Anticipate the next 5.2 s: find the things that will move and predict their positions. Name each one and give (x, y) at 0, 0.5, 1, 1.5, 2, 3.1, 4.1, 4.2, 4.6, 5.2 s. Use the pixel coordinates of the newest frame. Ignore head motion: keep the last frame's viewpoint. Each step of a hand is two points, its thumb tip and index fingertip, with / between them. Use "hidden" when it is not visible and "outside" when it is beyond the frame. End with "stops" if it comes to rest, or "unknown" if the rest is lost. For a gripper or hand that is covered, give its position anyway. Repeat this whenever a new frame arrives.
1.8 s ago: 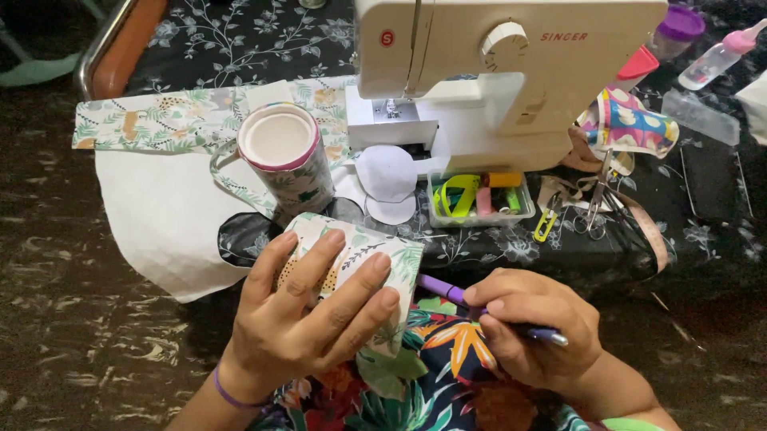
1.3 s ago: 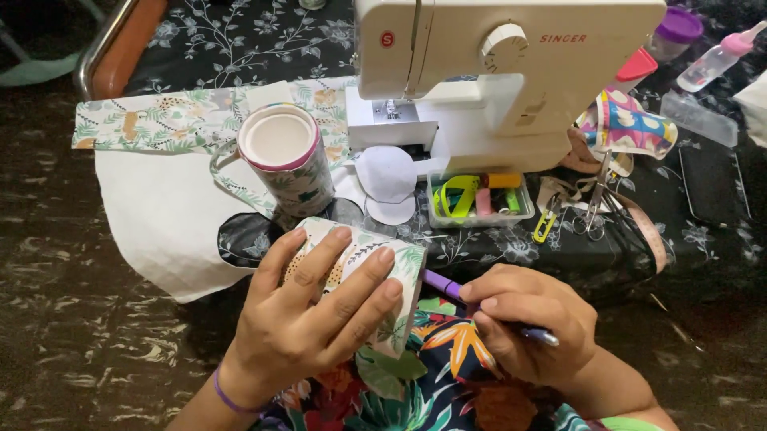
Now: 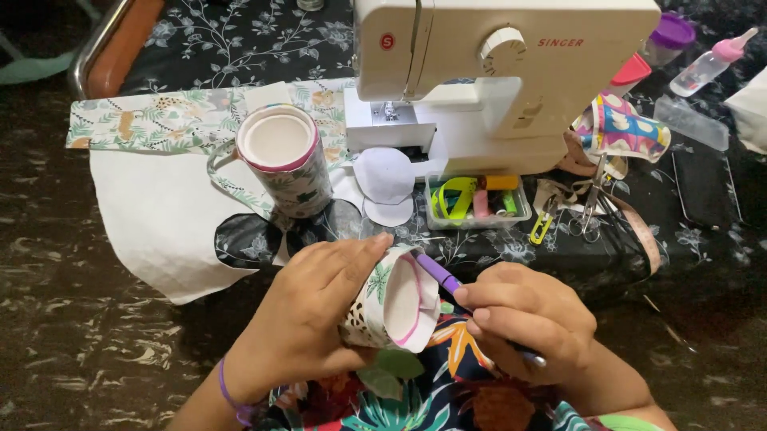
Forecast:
purple pen: (469, 299) (474, 306) (450, 319) (451, 320) (426, 321) (449, 319) (528, 292) (464, 299) (422, 296) (422, 299)
short pink cup: (395, 302) (396, 304) (398, 295) (401, 295) (405, 298) (395, 286) (370, 271) (372, 271) (386, 283) (388, 286)
short leaf-print fabric sleeve: (381, 299) (382, 304) (386, 306) (389, 306) (392, 307) (386, 292) (369, 277) (371, 277) (386, 289) (388, 292)
left hand: (376, 344)/(385, 242) (371, 360)/(390, 240) (386, 358)/(381, 232) (389, 357)/(385, 234) (389, 361)/(389, 239) (406, 322)/(359, 241) (382, 323)/(344, 220) (385, 323)/(346, 221) (399, 337)/(366, 225) (398, 341)/(371, 228)
right hand: (475, 325)/(482, 314) (485, 339)/(493, 324) (450, 366)/(458, 356) (464, 390)/(453, 365) (435, 381)/(436, 369) (453, 387)/(455, 371) (549, 350)/(556, 307) (488, 352)/(494, 320) (434, 337)/(439, 315) (432, 343)/(440, 325)

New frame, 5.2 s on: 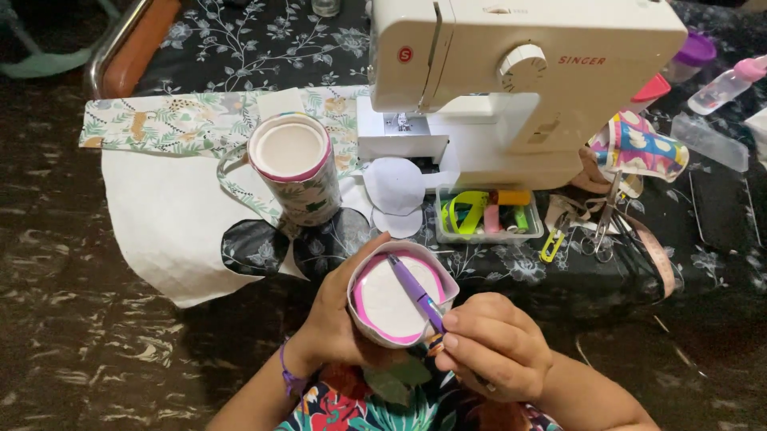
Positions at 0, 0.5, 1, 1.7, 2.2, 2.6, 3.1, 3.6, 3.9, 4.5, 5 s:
purple pen: (431, 312) (447, 322) (423, 334) (431, 348) (459, 358) (449, 335) (469, 310) (487, 293) (478, 289) (593, 262) (589, 267)
short pink cup: (397, 297) (394, 304) (397, 314) (398, 316) (393, 324) (408, 275) (403, 271) (406, 265) (375, 273) (206, 232) (206, 193)
short leaf-print fabric sleeve: (397, 303) (397, 317) (401, 324) (400, 328) (396, 347) (416, 306) (409, 299) (401, 292) (389, 280) (517, 245) (535, 259)
left hand: (405, 354)/(382, 238) (393, 355)/(393, 250) (378, 367)/(406, 264) (373, 370)/(411, 268) (349, 365)/(399, 275) (372, 307)/(397, 242) (401, 324)/(399, 245) (387, 326)/(376, 231) (386, 310)/(349, 236) (242, 278)/(173, 237) (259, 216)/(188, 191)
right hand: (441, 359)/(450, 340) (468, 373)/(473, 344) (444, 378)/(443, 349) (469, 393)/(464, 361) (418, 382)/(420, 318) (415, 326)/(424, 299) (421, 316)/(431, 277) (437, 295)/(446, 287) (439, 279)/(460, 287) (553, 234)/(573, 251) (552, 241)/(564, 248)

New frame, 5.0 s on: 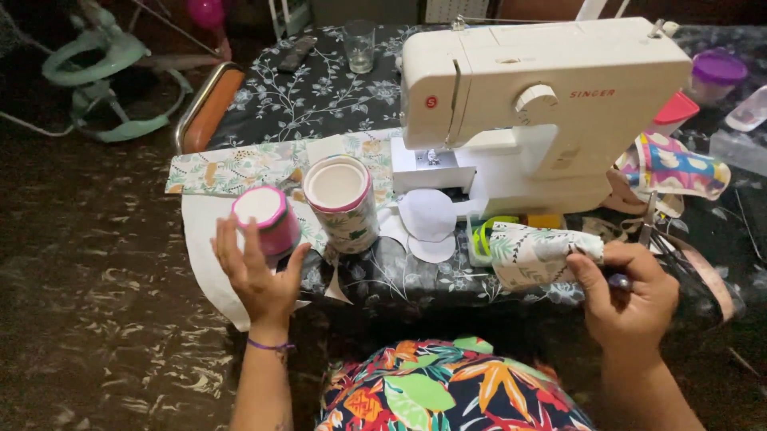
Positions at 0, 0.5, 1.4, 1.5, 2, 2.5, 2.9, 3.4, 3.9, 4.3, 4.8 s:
purple pen: (617, 280) (638, 291) (646, 240) (632, 233) (616, 221) (612, 204) (603, 229) (551, 331) (536, 342) (542, 351) (545, 380)
short leaf-print fabric sleeve: (539, 256) (559, 263) (636, 239) (621, 234) (605, 222) (595, 223) (617, 219) stops
tall cup with leaf-print cover: (342, 204) (349, 198) (344, 204) (342, 201) (350, 210) (386, 263) (416, 330) (453, 365) (451, 371) (454, 366) (461, 376)
left hand: (306, 241)/(251, 221) (355, 205)/(353, 201) (359, 223)/(342, 205) (349, 208)/(334, 197) (308, 195)/(309, 201) (332, 215)/(341, 216) (397, 277)/(402, 263) (438, 341)/(430, 323) (445, 349)/(427, 336) (444, 335)/(432, 339) (450, 355)/(443, 356)
right hand: (578, 256)/(590, 263) (598, 267)/(613, 274) (643, 230)/(649, 231) (635, 230)/(636, 229) (626, 219)/(615, 211) (576, 217)/(606, 191) (562, 222)/(581, 207) (492, 337)/(488, 319) (479, 354)/(499, 351) (483, 346)/(495, 342) (494, 364)/(510, 364)

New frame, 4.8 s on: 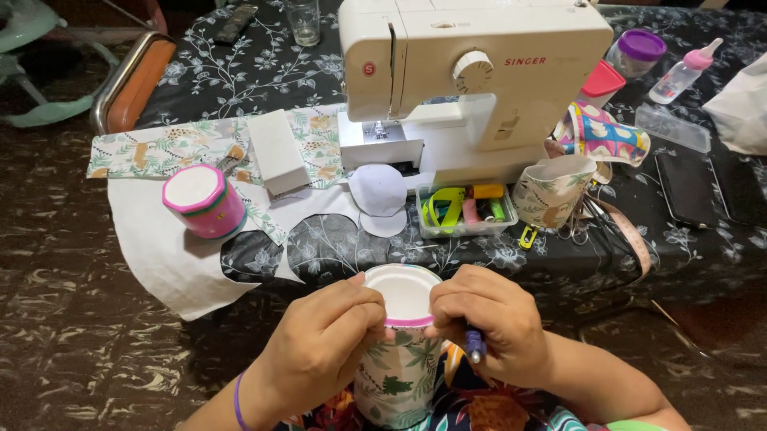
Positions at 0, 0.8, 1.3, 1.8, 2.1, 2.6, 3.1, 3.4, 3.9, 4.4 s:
purple pen: (473, 340) (470, 320) (462, 280) (478, 266) (470, 267) (464, 295) (502, 273) (566, 260) (572, 243) (590, 217)
tall cup with leaf-print cover: (399, 345) (392, 341) (379, 319) (378, 308) (377, 305) (381, 297) (341, 236) (293, 188) (275, 57) (286, 39)
left hand: (383, 324)/(378, 327) (388, 323)/(389, 302) (391, 301)/(383, 291) (395, 341)/(356, 220) (402, 328)/(370, 241) (408, 326)/(371, 237) (376, 265)/(303, 203) (332, 205)/(247, 168) (305, 70)/(217, 53) (307, 52)/(257, 32)
right hand: (427, 330)/(442, 328) (425, 332)/(418, 311) (419, 298)/(406, 271) (432, 270)/(421, 276) (430, 275)/(417, 270) (422, 297)/(411, 283) (463, 269)/(446, 243) (610, 240)/(539, 244) (592, 237)/(557, 237) (604, 223)/(596, 215)

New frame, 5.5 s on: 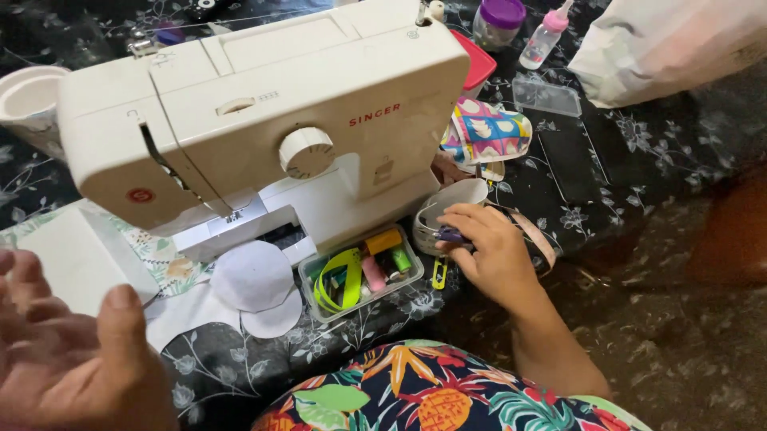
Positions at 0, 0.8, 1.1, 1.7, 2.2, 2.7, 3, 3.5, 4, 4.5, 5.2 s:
purple pen: (455, 236) (302, 419) (277, 364) (233, 332) (208, 337) (214, 334) stops
short leaf-print fabric sleeve: (446, 215) (225, 355) (164, 391) (157, 405) (156, 402) (151, 391) (159, 383) (164, 373) (181, 359) (191, 376) (162, 427)
left hand: (110, 293)/outside (172, 394)/(191, 361) (103, 412)/(110, 404) (82, 416)/(89, 409) (84, 424)/(94, 380) (145, 407)/(136, 380) (166, 401)/(159, 372) (176, 398)/(162, 365) (180, 399)/(167, 352) (167, 406)/(157, 349) outside/(135, 407)
right hand: (449, 242)/(440, 220) (273, 409)/(260, 391) (284, 360)/(239, 343) (245, 332)/(229, 315) (230, 351)/(213, 344) (153, 420)/(149, 404) (170, 401)/(172, 394) (179, 404)/(172, 391) (204, 375)/(199, 378) (233, 364)/(243, 333) (252, 320)/(249, 297)

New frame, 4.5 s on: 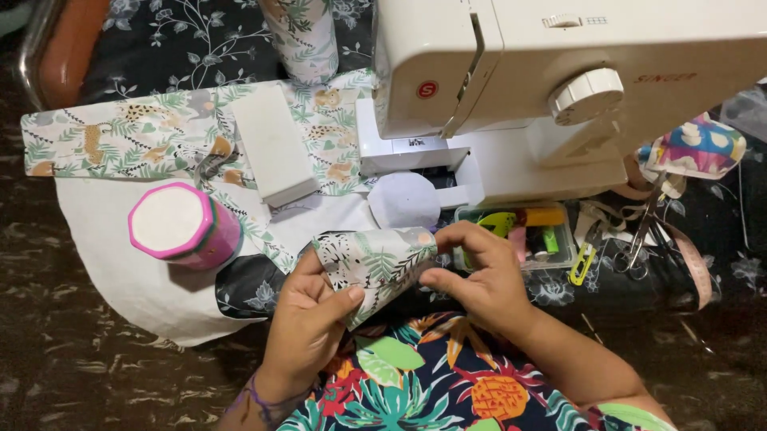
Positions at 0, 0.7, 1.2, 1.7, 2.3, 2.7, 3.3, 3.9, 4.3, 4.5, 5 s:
short leaf-print fabric sleeve: (374, 268) (329, 301) (357, 304) (362, 290) (354, 296) (356, 296) (351, 286) (352, 280) (350, 286) stops
white fabric circle: (404, 202) (404, 202) (395, 203) (417, 217) (431, 226) (441, 245) (441, 257) (446, 256) (448, 259) (443, 264) (426, 258)
left hand: (363, 286)/(355, 234) (313, 310)/(311, 275) (352, 317)/(348, 290) (366, 319)/(375, 329) (292, 286)/(296, 277) (315, 301)/(332, 302) (295, 294)/(315, 296) (364, 323)/(358, 327) (350, 333)/(358, 336) (335, 335)/(352, 331) (314, 276)/(320, 267)
right hand: (421, 273)/(431, 249) (417, 240)/(419, 218) (432, 202)/(433, 199) (472, 219)/(459, 220) (475, 222)/(474, 213) (474, 235)/(480, 220) (470, 241)/(475, 228) (474, 242)/(479, 229) (476, 244)/(480, 230) (469, 246)/(474, 233) (467, 245)/(465, 228)

